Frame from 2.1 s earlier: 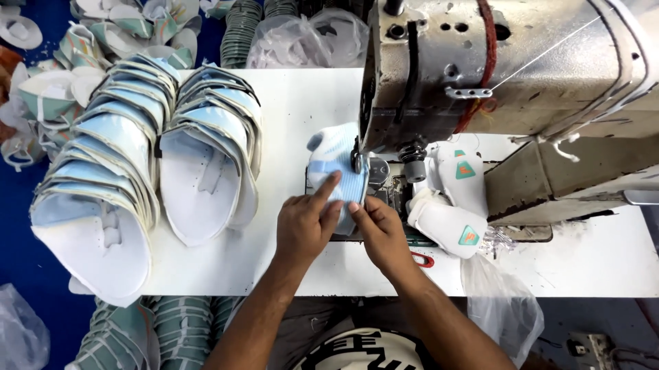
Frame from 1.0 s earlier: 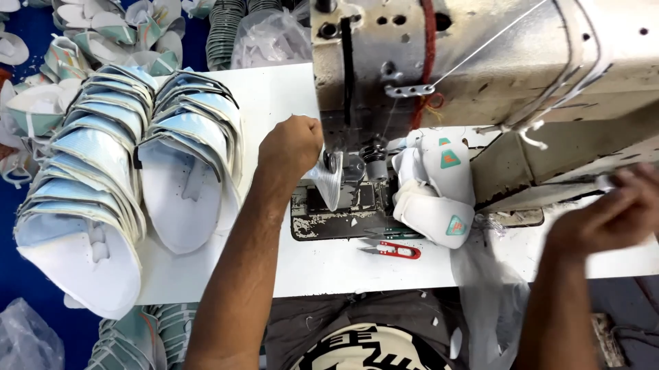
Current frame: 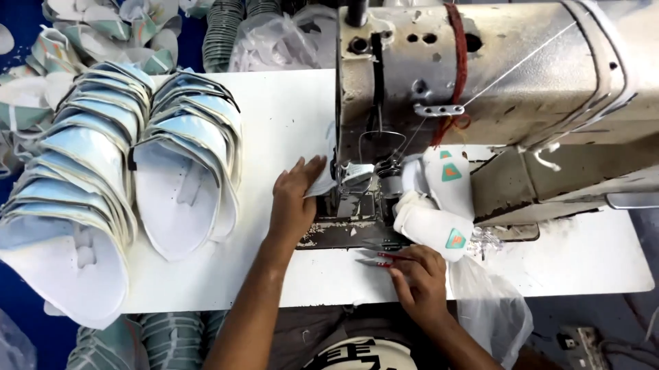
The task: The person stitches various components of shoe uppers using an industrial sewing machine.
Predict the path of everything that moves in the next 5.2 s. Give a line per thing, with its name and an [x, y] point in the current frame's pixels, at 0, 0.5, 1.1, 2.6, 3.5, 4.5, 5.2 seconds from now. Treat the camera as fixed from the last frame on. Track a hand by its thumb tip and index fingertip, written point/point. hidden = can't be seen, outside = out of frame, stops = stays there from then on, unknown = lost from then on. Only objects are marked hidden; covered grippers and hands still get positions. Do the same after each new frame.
light blue and white shoe upper: [327, 177] [321, 170] [321, 170] [321, 170] [321, 170] [348, 78] [334, 93]
light blue and white shoe upper: [64, 265] [66, 258] [178, 220] [337, 209] [335, 216] [332, 204] [325, 224]
left hand: [312, 184]/[321, 155] [134, 222]/[62, 236] [176, 289]/[177, 276] [339, 209]/[334, 185] [334, 196]/[336, 177] [335, 188]/[338, 172] [325, 170]/[331, 159]
right hand: [391, 268]/[395, 263] [393, 267]/[396, 266] [371, 304]/[375, 291] [356, 217]/[358, 193] [584, 217]/[605, 205] [420, 142]/[413, 133] [330, 271]/[323, 263]

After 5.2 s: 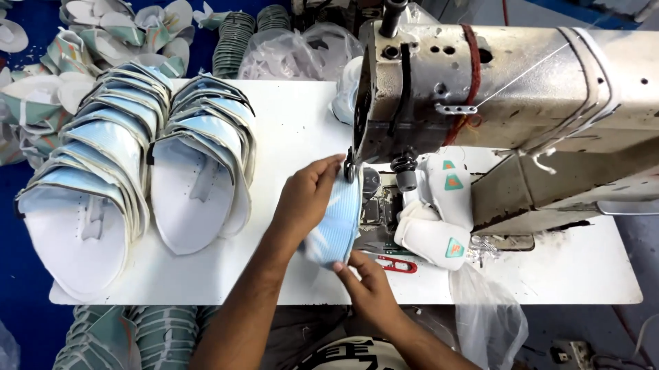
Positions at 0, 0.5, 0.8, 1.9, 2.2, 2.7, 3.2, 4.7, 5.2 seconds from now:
light blue and white shoe upper: [336, 218] [334, 191] [339, 200] [339, 207] [340, 170] stops
light blue and white shoe upper: [74, 236] [74, 236] [74, 236] [74, 236] [74, 236] [74, 236] [175, 197] [361, 211] [358, 210]
left hand: [337, 166]/[342, 156] [331, 218]/[325, 184] [341, 193]/[332, 163] [337, 166]/[335, 145] [332, 205]/[330, 171] [182, 170]/[119, 183] [180, 251]/[175, 241] [361, 218]/[353, 190] [351, 194]/[352, 178]
right hand: [336, 265]/[329, 258] [345, 222]/[337, 217] [358, 220]/[349, 207] [587, 237]/[587, 220] [400, 279]/[400, 278] [392, 269]/[396, 270] unknown

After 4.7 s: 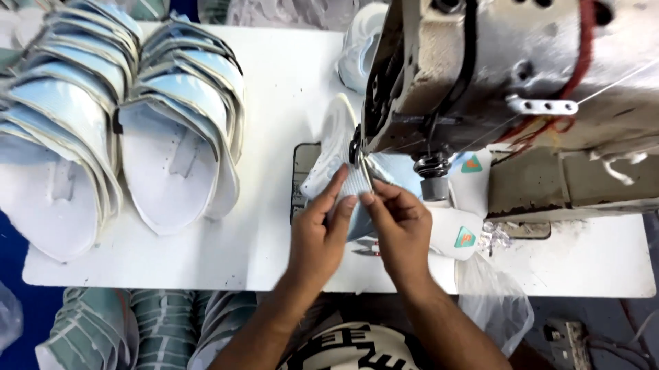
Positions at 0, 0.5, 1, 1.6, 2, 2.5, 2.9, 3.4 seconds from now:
light blue and white shoe upper: [334, 139] [334, 139] [334, 139] [397, 182] [333, 95] [346, 90] [329, 71] [329, 63]
light blue and white shoe upper: [353, 197] [349, 200] [347, 202] [348, 195] [343, 179] [339, 170] [342, 181] [340, 193]
left hand: [353, 202]/[345, 169] [342, 174]/[344, 155] [342, 163]/[348, 145] [345, 166]/[346, 146] [345, 160]/[346, 143] [349, 170]/[352, 146] [351, 170]/[354, 149] [342, 178]/[341, 152]
right hand: [368, 198]/[369, 188] [406, 235]/[409, 202] [605, 223]/[628, 215] [419, 197]/[450, 176] [369, 108]/[379, 98] [354, 107]/[360, 103] [356, 108]/[352, 76] [420, 159]/[401, 162]

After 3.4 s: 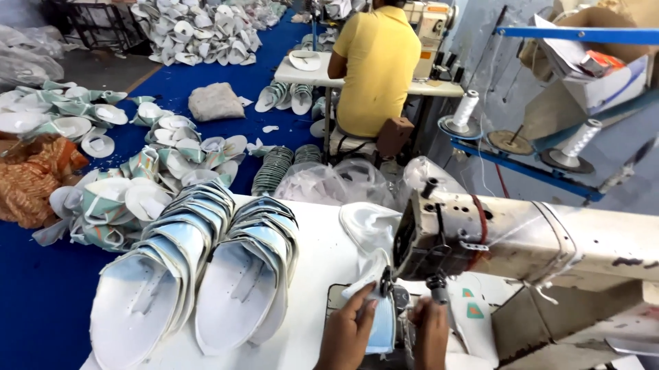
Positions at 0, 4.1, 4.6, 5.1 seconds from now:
light blue and white shoe upper: [377, 313] hidden [370, 326] [367, 320]
left hand: [374, 305]/[373, 285] [379, 326]/[362, 287] [378, 313]/[377, 289] [368, 292]/[367, 276]

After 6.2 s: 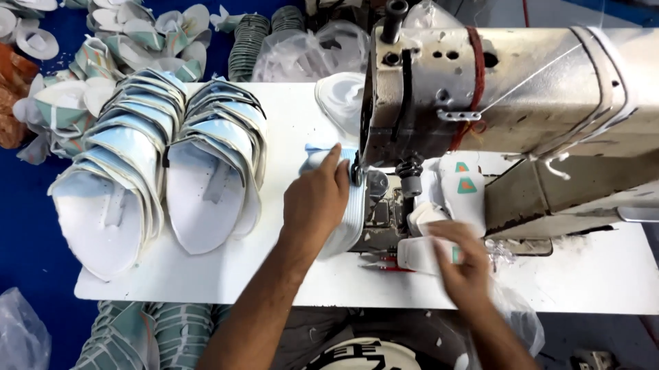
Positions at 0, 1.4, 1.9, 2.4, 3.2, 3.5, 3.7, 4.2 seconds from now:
light blue and white shoe upper: [344, 206] [339, 181] [335, 186] stops
stack of white shoe tongues with teal logos: [424, 254] [434, 259] [443, 263] [457, 212] [456, 202] [455, 203] [455, 199] [459, 186]
left hand: [346, 165]/[340, 147] [312, 206]/[321, 179] [311, 205]/[309, 181] [320, 225]/[293, 195] [322, 241]/[298, 211] stops
right hand: [432, 242]/[430, 232] [428, 272]/[441, 258] [439, 267]/[467, 237] [421, 226]/[442, 198] [421, 211]/[428, 170] [429, 196]/[435, 172] [430, 199]/[431, 177] [447, 196]/[439, 176]

